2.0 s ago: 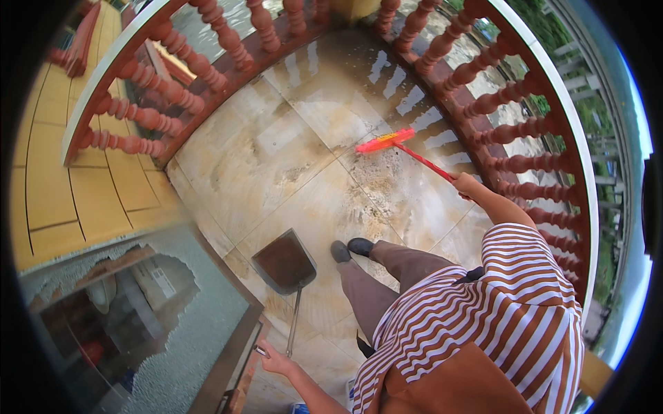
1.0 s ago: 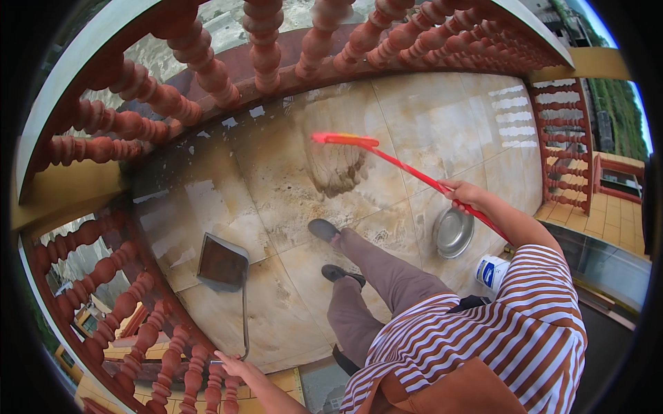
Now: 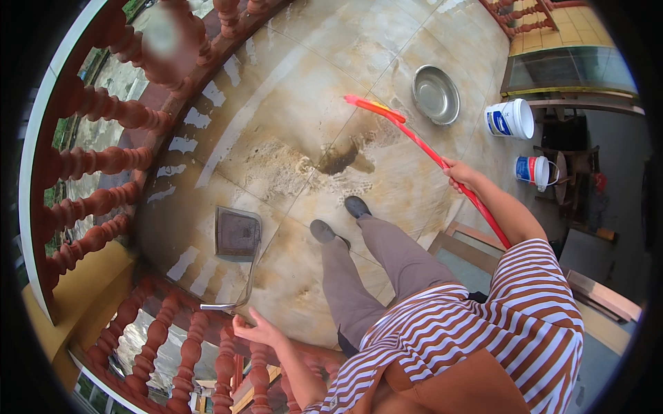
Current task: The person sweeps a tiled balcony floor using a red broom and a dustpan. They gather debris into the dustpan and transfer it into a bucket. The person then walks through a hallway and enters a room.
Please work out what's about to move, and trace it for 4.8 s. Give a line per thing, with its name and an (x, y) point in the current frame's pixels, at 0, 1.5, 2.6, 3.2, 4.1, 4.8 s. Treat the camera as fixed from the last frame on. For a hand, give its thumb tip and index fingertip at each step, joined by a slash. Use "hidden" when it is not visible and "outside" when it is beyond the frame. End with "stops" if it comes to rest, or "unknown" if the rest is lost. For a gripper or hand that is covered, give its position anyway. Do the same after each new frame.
red broom: (425, 147) (360, 181) (215, 85) (145, 134) (245, 112) (240, 161)
long-handled metal dustpan: (238, 234) (238, 234) (238, 234) (238, 234) (244, 239) (371, 192)
left hand: (255, 307)/(242, 313) (408, 221)/(397, 239) (203, 77)/(205, 93) (154, 68)/(144, 94) (282, 304)/(305, 297) (440, 212)/(453, 198)
right hand: (442, 171)/(436, 160) (318, 201)/(322, 202) (221, 125)/(221, 126) (178, 142)/(182, 136) (265, 58)/(262, 61) (243, 126)/(239, 129)

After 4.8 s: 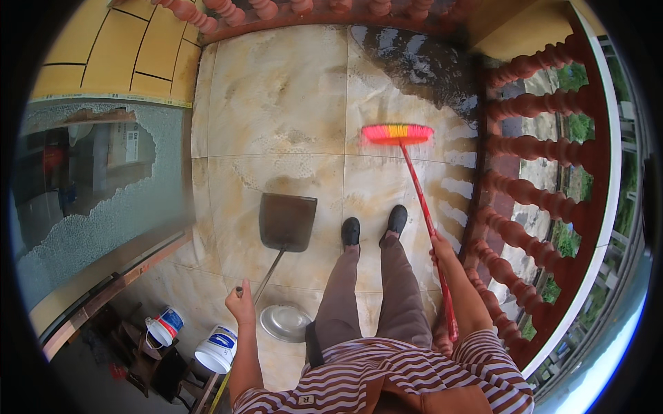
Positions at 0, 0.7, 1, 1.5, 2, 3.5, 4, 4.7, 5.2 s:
red broom: (422, 200) (283, 168) (391, 114) (298, 120) (223, 141) (237, 20) (277, 20) (292, 29) (407, 31)
long-handled metal dustpan: (287, 223) (277, 248) (294, 245) (281, 235) (260, 244) (234, 166) (211, 147) (236, 113) (244, 91)
left hand: (243, 279)/(244, 297) (238, 328)/(251, 339) (243, 330)/(259, 338) (239, 326)/(254, 328) (227, 314)/(241, 322) (163, 206)/(171, 220) (150, 168)/(149, 181) (170, 116)/(163, 128) (183, 78)/(172, 89)
right hand: (434, 234)/(434, 226) (314, 163)/(308, 162) (438, 105)/(434, 105) (357, 104)/(340, 102) (244, 124)/(239, 126) (259, 1)/(256, 5) (298, 12)/(302, 12) (314, 30)/(316, 33) (433, 50)/(437, 55)

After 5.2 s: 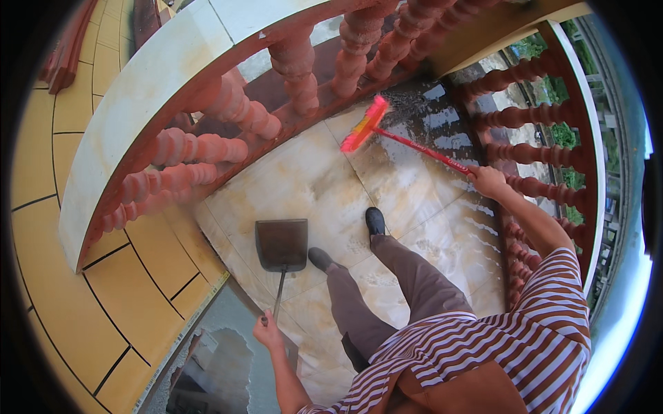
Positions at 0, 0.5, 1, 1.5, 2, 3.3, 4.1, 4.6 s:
red broom: (430, 153) (311, 213) (371, 186) (430, 153) (452, 154) (504, 84) (514, 61) (530, 85)
long-handled metal dustpan: (282, 245) (300, 233) stops
left hand: (267, 310)/(269, 325) (296, 291)/(279, 281) (402, 277)/(409, 277) (474, 214)/(477, 219) (500, 223)/(499, 226) (541, 120)/(534, 114) (547, 53)/(538, 59) (563, 69)/(556, 72)
right hand: (467, 178)/(466, 173) (332, 231)/(327, 230) (388, 224)/(385, 206) (436, 174)/(429, 164) (461, 183)/(454, 170) (478, 84)/(475, 81) (467, 61)/(472, 67) (480, 72)/(485, 79)

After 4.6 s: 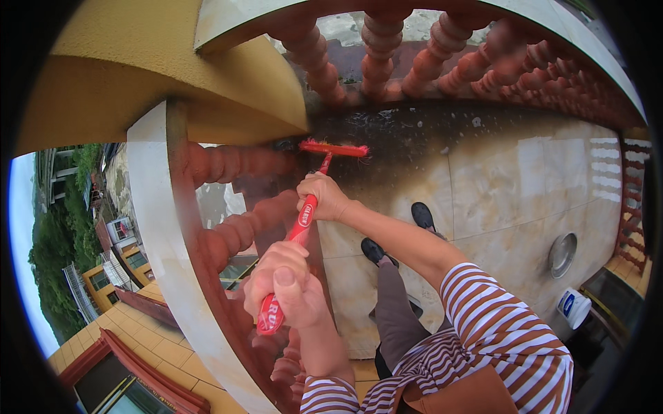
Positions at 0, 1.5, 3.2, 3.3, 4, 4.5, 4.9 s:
red broom: (324, 168) (418, 139) (581, 164) (584, 159) (589, 132) (584, 125) (592, 129)
left hand: (285, 270)/(298, 291) (431, 214)/(416, 231) (584, 227)/(583, 219) (587, 219)/(585, 210) (624, 200)/(623, 191) (615, 172)/(615, 172) (624, 183)/(623, 181)
right hand: (303, 202)/(313, 200) (382, 174)/(392, 173) (548, 177)/(552, 178) (552, 172)/(556, 173) (572, 163)/(575, 162) (560, 133)/(557, 133) (570, 141)/(569, 140)

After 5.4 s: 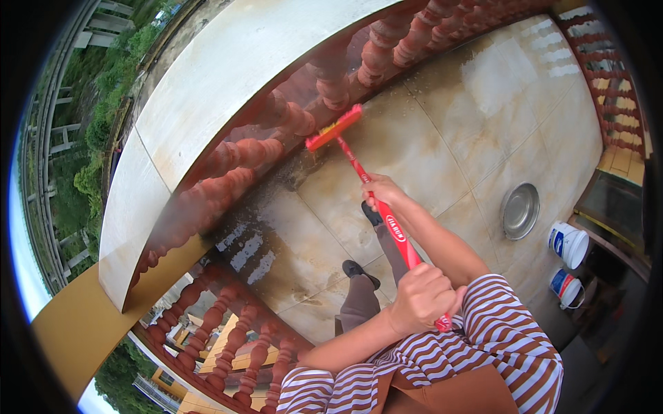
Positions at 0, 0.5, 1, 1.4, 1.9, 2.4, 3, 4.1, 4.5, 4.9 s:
red broom: (360, 172) (308, 202) (275, 229) (312, 220) (265, 259) (235, 278) (251, 273) (437, 133) (486, 102) (520, 83)
left hand: (452, 282)/(431, 302) (404, 299)/(387, 317) (318, 325)/(304, 339) (323, 339)/(308, 344) (303, 364)/(288, 368) (277, 366)/(266, 372) (332, 348)/(317, 344) (439, 149)/(446, 155) (487, 124)/(489, 129) (517, 100)/(520, 106)
right hand: (362, 185)/(361, 182) (318, 216)/(315, 212) (284, 230)/(284, 225) (325, 214)/(327, 209) (283, 253)/(284, 247) (251, 273)/(252, 269) (267, 269)/(268, 266) (485, 178)/(470, 159) (537, 147)/(519, 131) (553, 127)/(541, 114)

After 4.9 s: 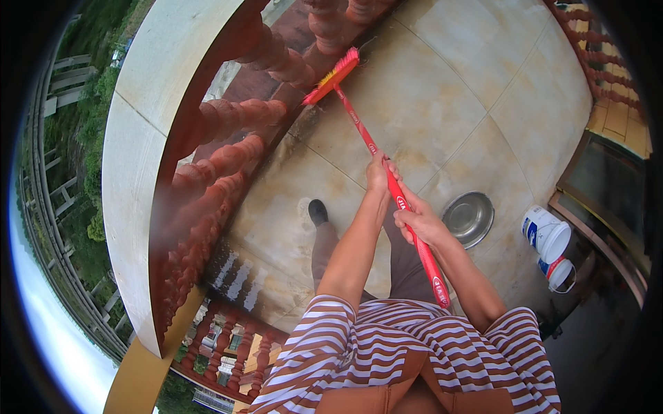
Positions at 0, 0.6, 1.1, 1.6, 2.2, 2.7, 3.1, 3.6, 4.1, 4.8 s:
red broom: (368, 140) (363, 139) (384, 118) (392, 96) (415, 70) (470, 44) (496, 9) (497, 5) (500, 2) outside
left hand: (377, 154)/(382, 162) (374, 155)/(379, 161) (395, 129)/(399, 138) (404, 108)/(413, 114) (432, 84)/(440, 89) (476, 57)/(484, 62) (507, 27)/(513, 33) (506, 20)/(513, 25) (505, 16)/(511, 20) (531, 5)/(535, 11)
right hand: (396, 220)/(396, 185) (408, 203)/(398, 176) (441, 169)/(426, 146) (467, 123)/(446, 106) (496, 93)/(473, 83) (537, 68)/(516, 59) (554, 43)/(539, 35) (553, 31)/(538, 26) (551, 21)/(536, 16) (567, 19)/(556, 13)

